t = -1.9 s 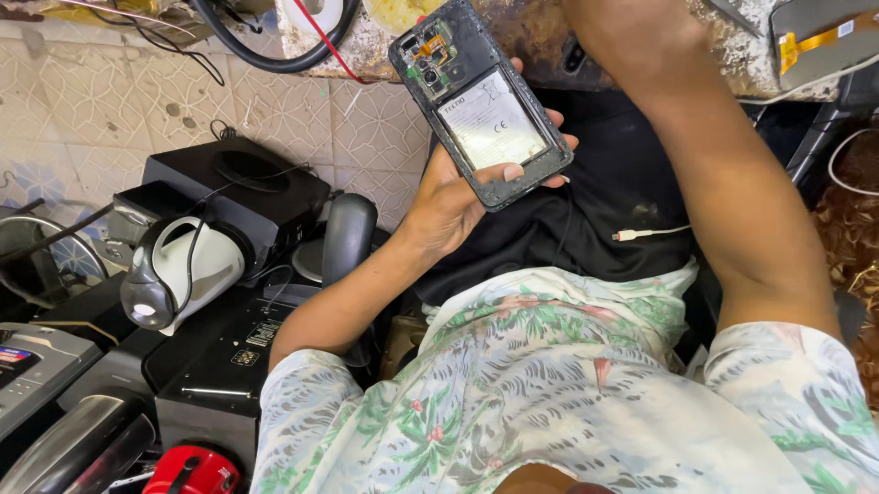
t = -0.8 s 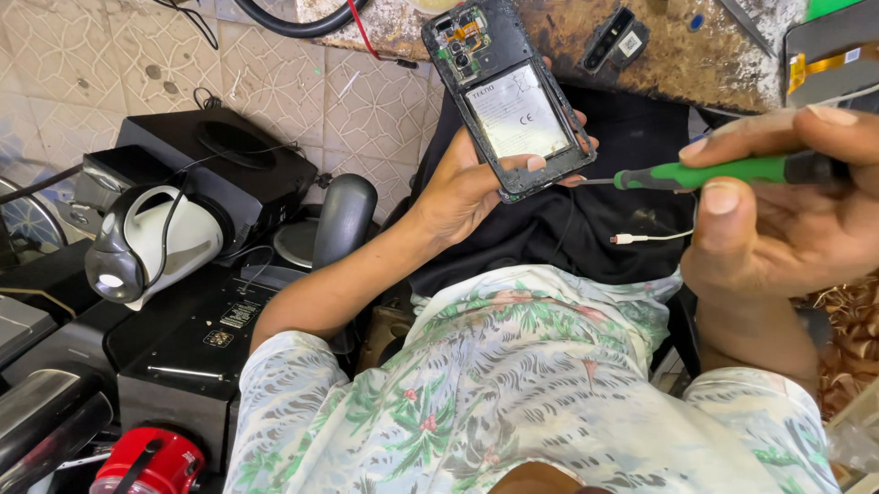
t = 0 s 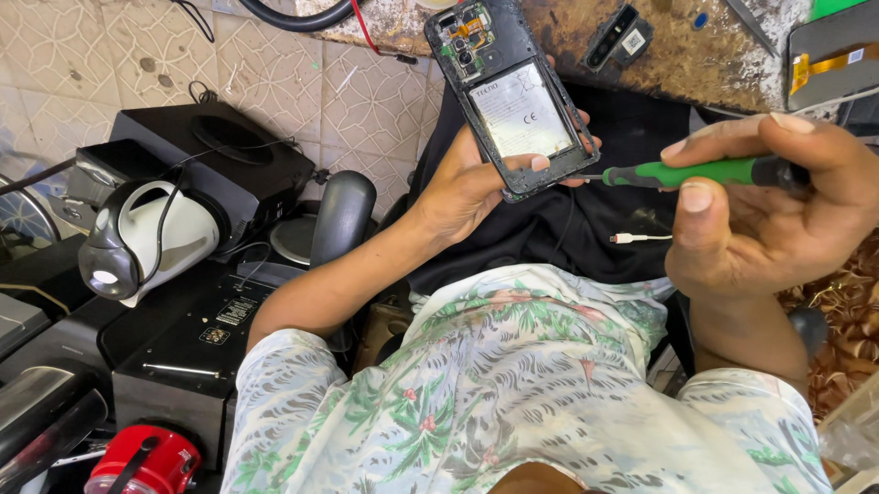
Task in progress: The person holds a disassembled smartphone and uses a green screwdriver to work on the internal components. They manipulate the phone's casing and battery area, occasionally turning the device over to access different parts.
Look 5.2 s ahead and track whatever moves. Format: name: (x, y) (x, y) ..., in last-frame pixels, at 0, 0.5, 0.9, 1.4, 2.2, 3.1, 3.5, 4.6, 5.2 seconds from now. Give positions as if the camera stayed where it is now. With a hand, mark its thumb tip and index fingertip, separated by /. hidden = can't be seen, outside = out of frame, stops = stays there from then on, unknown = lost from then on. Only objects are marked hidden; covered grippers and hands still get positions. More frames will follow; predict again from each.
disassembled black smartphone: (512, 96) (511, 97) (507, 96) (505, 100) (511, 105) (522, 112) (529, 123) stops
green screwdriver: (691, 174) (680, 174) (653, 185) (636, 199) (630, 201) (635, 203) (680, 202) (730, 183) (778, 175)
left hand: (544, 163)/(552, 73) (545, 165)/(558, 87) (550, 165)/(571, 120) (547, 167)/(570, 125) (553, 171)/(575, 133) (555, 180)/(581, 137) (553, 182)/(579, 121) (541, 161)/(575, 122) (541, 167)/(578, 125)
right hand: (701, 181)/(774, 126) (689, 181)/(759, 128) (625, 185)/(685, 170) (634, 212)/(665, 201) (632, 207)/(666, 199) (623, 210)/(672, 194) (652, 221)/(697, 179) (707, 188)/(733, 179) (777, 196)/(789, 162)

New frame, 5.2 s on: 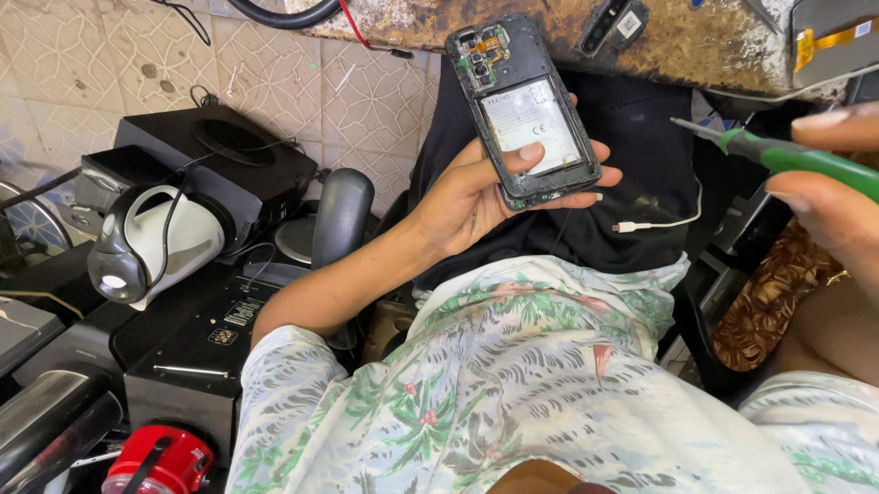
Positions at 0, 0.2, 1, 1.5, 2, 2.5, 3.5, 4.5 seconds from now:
disassembled black smartphone: (522, 113) (525, 104) (522, 119) (523, 114) (538, 113) (537, 108) (517, 97) (577, 52)
green screwdriver: (790, 155) (796, 215) (691, 228) (673, 252) (668, 248) (670, 233) (655, 181) (673, 182)
left hand: (541, 155)/(578, 111) (547, 166)/(584, 94) (564, 211)/(599, 98) (564, 208)/(595, 96) (569, 229)/(597, 97) (527, 221)/(594, 86) (544, 202)/(565, 123) (580, 173)/(568, 188)
right hand: (789, 177)/(802, 141) (778, 234)/(793, 211) (655, 206)/(683, 207) (623, 220)/(631, 218) (613, 224)/(623, 213) (614, 213)/(623, 197) (610, 172)/(605, 194) (640, 159)/(620, 168)

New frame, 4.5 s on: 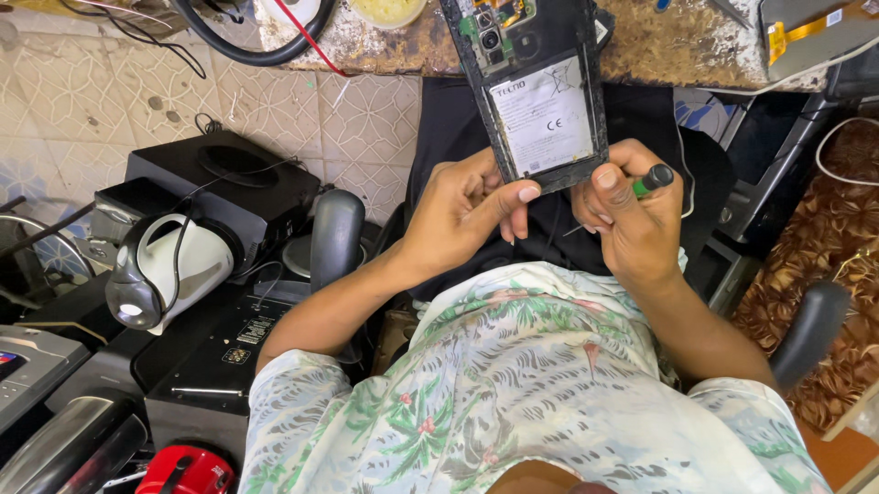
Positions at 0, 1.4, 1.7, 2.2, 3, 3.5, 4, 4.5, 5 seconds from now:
disassembled black smartphone: (529, 71) (521, 101) (534, 122) (538, 136) (562, 128) (687, 75) (682, 76) (673, 82) (676, 95)
green screwdriver: (639, 188) (610, 199) (623, 164) (622, 153) (629, 144) (675, 157) (672, 155) (670, 157) (679, 155)
left hand: (537, 189)/(530, 203) (473, 150)/(485, 186) (501, 171)/(498, 208) (506, 195)/(518, 214) (487, 190)/(520, 182) (292, 121)/(363, 75) (296, 115)/(366, 73) (323, 107)/(379, 75) (506, 188)/(514, 189)
right hand: (604, 167)/(587, 177) (564, 190)/(565, 207) (582, 144)/(569, 162) (587, 143)/(558, 151) (606, 134)/(577, 127) (714, 101)/(684, 132) (713, 101)/(682, 127) (712, 101)/(680, 120) (718, 110)/(689, 101)

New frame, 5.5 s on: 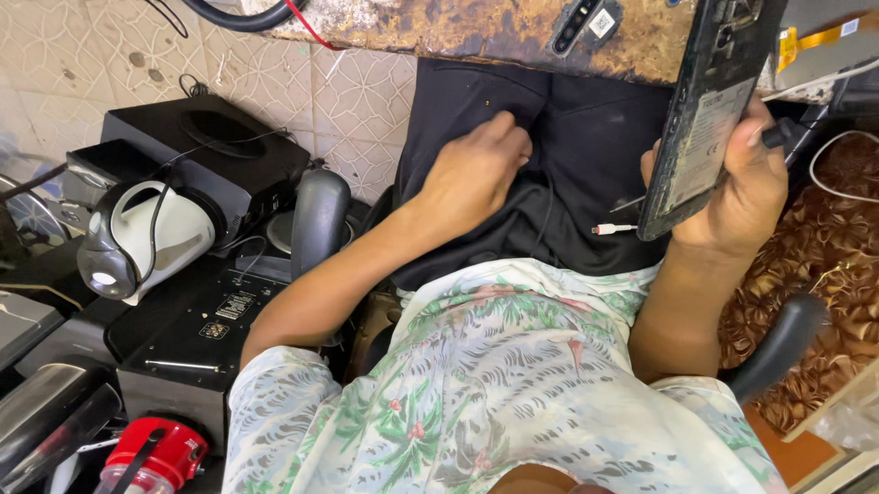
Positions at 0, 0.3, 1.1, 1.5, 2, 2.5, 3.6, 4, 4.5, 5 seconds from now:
disassembled black smartphone: (710, 107) (705, 99) (568, 138) (493, 147) (503, 147) (490, 142) (459, 134) (457, 138) (470, 147) (472, 149)
green screwdriver: (706, 165) (714, 160) (658, 173) (592, 188) (597, 261) (534, 234) (534, 180) stops
left hand: (510, 162)/(514, 161) (513, 93)/(518, 91) (476, 83)/(559, 27) (412, 87)/(508, 17) (422, 68)/(544, 19) (416, 76)/(516, 18) (424, 81)/(449, 11) (422, 84)/(451, 13) (438, 91)/(481, 24) (439, 91)/(491, 25)
right hand: (752, 125)/(715, 92) (747, 124)/(712, 89) (624, 165)/(593, 148) (583, 148)/(558, 156) (607, 285)/(580, 235) (527, 247)/(536, 223) (541, 204)/(545, 167) (534, 204)/(536, 170) (532, 196)/(536, 168) (545, 201)/(532, 167)

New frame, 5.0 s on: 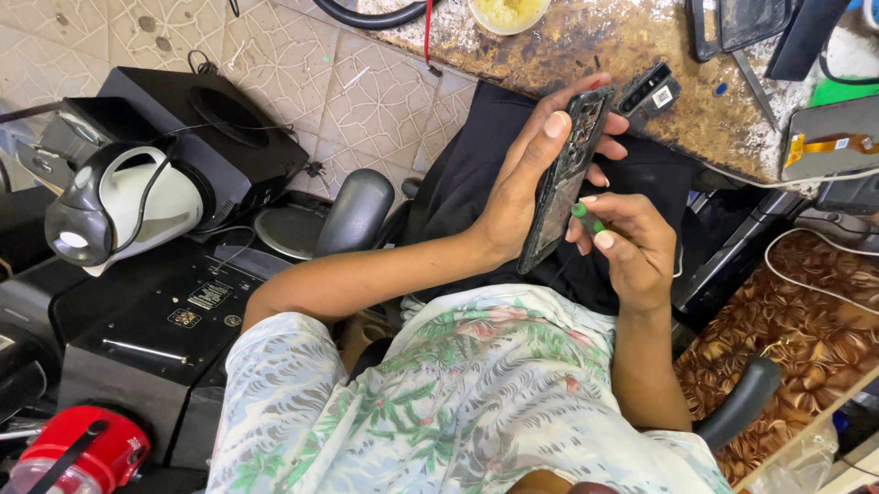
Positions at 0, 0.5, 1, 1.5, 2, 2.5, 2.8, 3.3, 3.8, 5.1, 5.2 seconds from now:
disassembled black smartphone: (564, 177) (562, 173) (585, 163) (603, 173) (604, 170) (600, 180) (604, 186) (604, 173) (596, 174) (552, 147) (553, 141)
green screwdriver: (588, 220) (618, 233) (619, 247) (686, 232) (698, 232) (695, 245) (699, 244) (685, 258) (683, 281) (712, 32) (695, 14)
left hand: (560, 122)/(602, 79) (557, 125)/(564, 67) (583, 148)/(555, 75) (615, 184)/(637, 142) (614, 182)/(624, 151) (612, 184)/(619, 143) (618, 186)/(625, 152) (606, 172)/(618, 154) (589, 177)/(602, 153) (529, 97)/(554, 72) (530, 91)/(544, 77)
right hand: (600, 236)/(589, 205) (577, 238)/(588, 204) (590, 214)/(607, 201) (623, 216)/(640, 204) (627, 200)/(649, 186) (628, 205)/(643, 183) (632, 205)/(644, 185) (627, 208)/(636, 197) (620, 224)/(635, 215) (683, 50)/(704, 24) (659, 34)/(685, 2)

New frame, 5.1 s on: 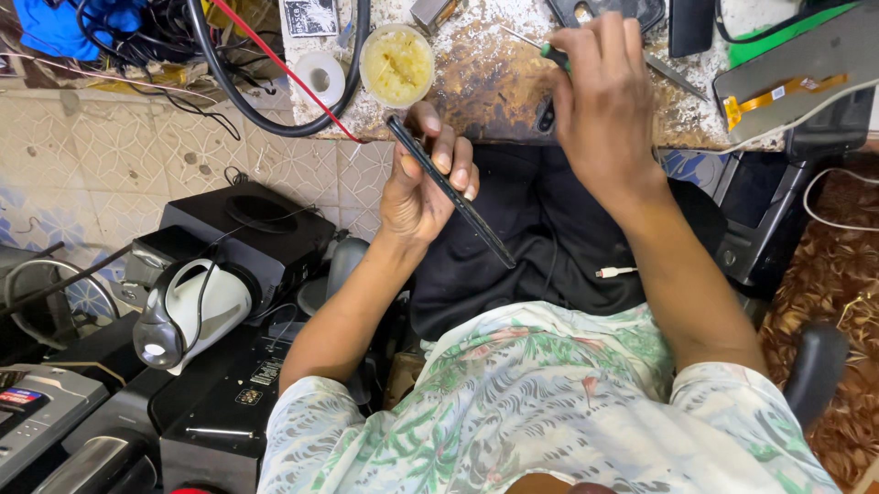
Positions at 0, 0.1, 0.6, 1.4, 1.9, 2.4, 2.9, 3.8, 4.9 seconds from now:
disassembled black smartphone: (450, 192) (448, 188) (446, 181) (444, 176) (442, 171) (441, 172) (438, 172) (430, 164) (431, 164)
green screwdriver: (558, 56) (542, 45) (520, 46) stops
left hand: (410, 162)/(434, 132) (406, 158)/(427, 138) (408, 154)/(427, 133) (419, 159)/(439, 136) (415, 150)/(432, 127) (419, 158)/(433, 138) (422, 165)/(436, 145) (456, 176)/(426, 139) (442, 149)/(449, 145)
right hand: (563, 68)/(561, 46) (540, 60)/(541, 33) (484, 101)/(499, 101) (498, 83)/(500, 92) (490, 83)/(482, 86) (482, 191)/(496, 180) (485, 193)/(498, 185) (494, 184)/(502, 182) (493, 187)/(482, 174)

